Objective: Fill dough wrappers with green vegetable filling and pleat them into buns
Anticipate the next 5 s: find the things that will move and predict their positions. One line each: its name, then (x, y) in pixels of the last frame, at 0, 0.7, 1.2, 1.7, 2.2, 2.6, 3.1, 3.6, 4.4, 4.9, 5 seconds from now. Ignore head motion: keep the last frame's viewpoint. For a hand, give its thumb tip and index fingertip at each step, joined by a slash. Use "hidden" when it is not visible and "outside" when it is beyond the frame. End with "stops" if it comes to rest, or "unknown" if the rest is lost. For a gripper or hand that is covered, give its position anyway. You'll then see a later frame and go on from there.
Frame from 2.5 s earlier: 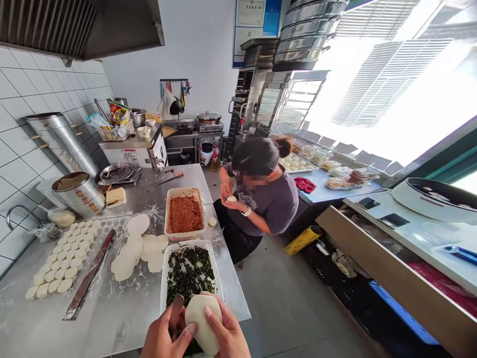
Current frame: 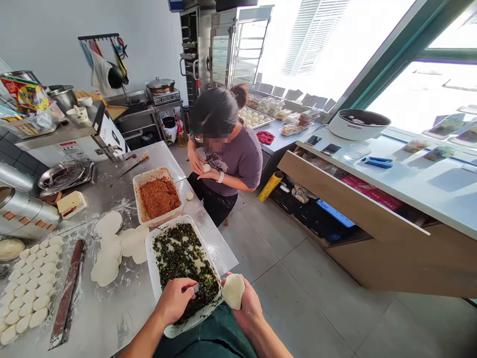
round dough wrapper: hidden (205, 265) (207, 264) (235, 282) (235, 297) (238, 294) (208, 266) (209, 266) (240, 294) (231, 281) (223, 276)
flat metal filling spatula: (191, 289) (195, 267) (198, 271) (191, 283) (197, 291) (202, 298) (200, 273) (200, 273) (200, 280) (201, 283) (205, 273)
left hand: (192, 287)/(199, 285) (182, 290)/(194, 268) (186, 287)/(201, 267) (181, 286)/(188, 280) (203, 300)/(201, 301) (198, 299)/(207, 296) (188, 288)/(202, 270) (189, 290)/(202, 269) (211, 298)/(206, 297) (195, 286)/(205, 277) (195, 285)/(206, 269)

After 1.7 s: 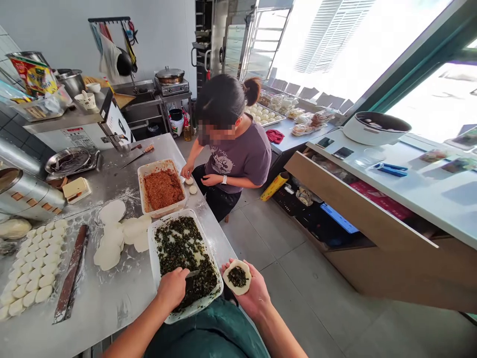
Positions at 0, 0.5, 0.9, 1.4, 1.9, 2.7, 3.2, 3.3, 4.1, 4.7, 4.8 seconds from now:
round dough wrapper: (237, 277) (235, 292) (239, 289) (212, 260) (212, 261) (241, 290) (232, 276) (225, 271) (216, 262) (208, 274) (204, 279)
flat metal filling spatula: (192, 274) (197, 283) (202, 290) (202, 266) (203, 267) (203, 273) (202, 276) (208, 267) (205, 267) (179, 268) (182, 265)
left hand: (182, 277)/(189, 271) (203, 292)/(200, 292) (198, 290)/(207, 288) (190, 279)/(205, 263) (192, 282)/(205, 263) (210, 290)/(206, 289) (197, 278)/(207, 270) (197, 277)/(209, 263) (191, 280)/(209, 265) (190, 267)/(191, 262) (195, 262)/(196, 268)
right hand: (241, 262)/(233, 259) (240, 277)/(234, 276) (244, 274)/(237, 273) (218, 247)/(212, 246) (220, 245)/(213, 244) (243, 275)/(238, 272) (234, 263)/(232, 261) (229, 258)/(226, 257) (224, 246)/(218, 245) (219, 253)/(206, 255) (209, 263)/(200, 261)

